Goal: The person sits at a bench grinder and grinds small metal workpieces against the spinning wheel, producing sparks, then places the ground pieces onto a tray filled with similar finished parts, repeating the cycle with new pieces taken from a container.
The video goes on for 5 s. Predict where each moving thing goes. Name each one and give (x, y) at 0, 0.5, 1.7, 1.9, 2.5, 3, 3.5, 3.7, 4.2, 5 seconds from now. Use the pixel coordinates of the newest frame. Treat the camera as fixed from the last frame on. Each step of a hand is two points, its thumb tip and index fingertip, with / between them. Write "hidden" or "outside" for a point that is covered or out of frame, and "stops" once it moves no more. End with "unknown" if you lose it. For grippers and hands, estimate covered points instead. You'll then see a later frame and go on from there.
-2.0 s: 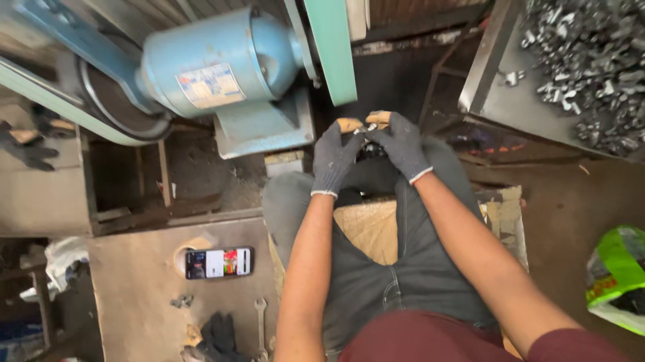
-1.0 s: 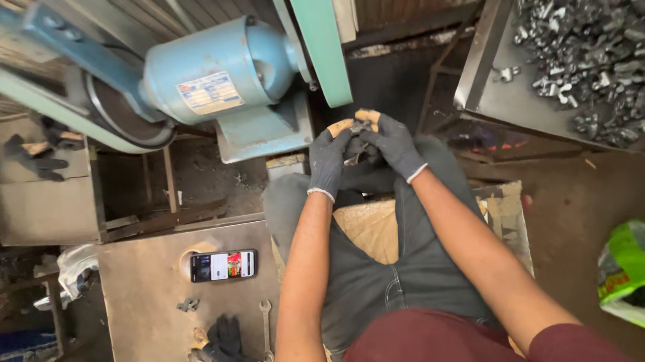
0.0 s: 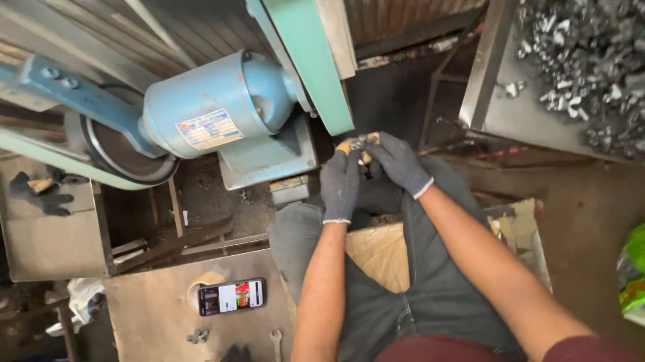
small shiny metal workpiece: (512, 88) (512, 88) (390, 159) (368, 152) (349, 142) (360, 133) (365, 148) (362, 150) (360, 133) (353, 146)
left hand: (356, 149)/(350, 160) (356, 148)/(352, 155) (381, 169)/(382, 158) (363, 167)/(362, 159) (354, 152)/(351, 159) (358, 141)/(359, 144) (360, 155)/(354, 146) (357, 152)/(356, 148) (359, 144)/(360, 140) (347, 150)/(347, 151)
right hand: (370, 145)/(367, 139) (373, 136)/(368, 130) (388, 170)/(386, 160) (374, 164)/(368, 145) (356, 146)/(355, 147) (367, 138)/(363, 139) (370, 152)/(370, 140) (367, 149)/(366, 154) (371, 131)/(369, 128) (362, 146)/(357, 148)

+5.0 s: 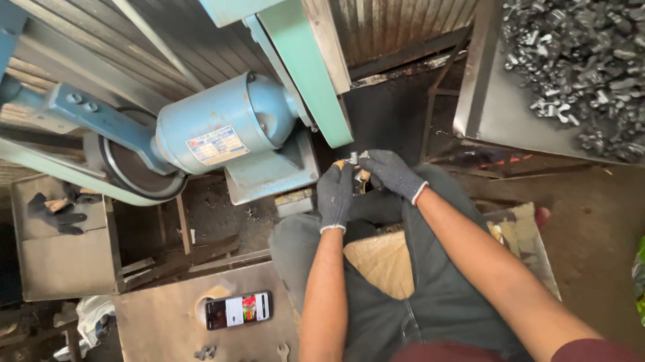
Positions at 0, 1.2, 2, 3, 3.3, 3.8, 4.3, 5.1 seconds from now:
small shiny metal workpiece: hidden hidden (493, 107) (365, 171) (350, 160) (354, 157) (372, 155) hidden
small shiny metal workpiece: hidden hidden hidden (502, 108) (502, 108) (502, 108) (502, 108) (387, 178)
left hand: (349, 163)/(348, 165) (356, 171)/(354, 169) (386, 196)/(380, 191) (363, 185)/(359, 182) (353, 168)/(352, 169) (355, 169)/(353, 175) (360, 169)/(356, 166) (385, 189)/(381, 168)
right hand: (363, 159)/(358, 161) (423, 132)/(415, 126) (485, 113)/(490, 101) (375, 182)/(366, 166) (357, 166)/(352, 165) (361, 160)/(356, 160) (388, 151)/(387, 142) (395, 172)/(388, 158)

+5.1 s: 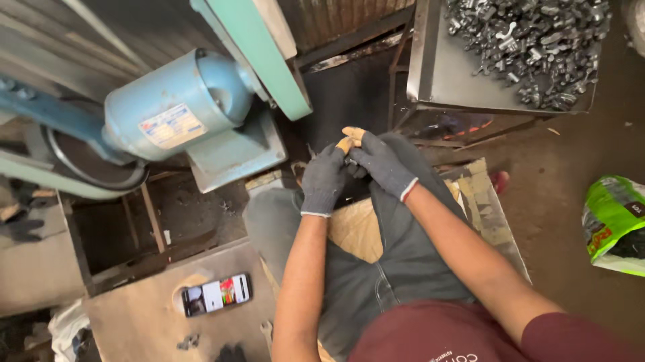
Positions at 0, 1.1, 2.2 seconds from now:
small shiny metal workpiece: (350, 149) (314, 134) (327, 134)
left hand: (349, 160)/(344, 140) (314, 140)/(316, 146) (322, 141)/(318, 131)
right hand: (357, 142)/(350, 130) (319, 136)/(321, 136) (334, 139)/(331, 128)

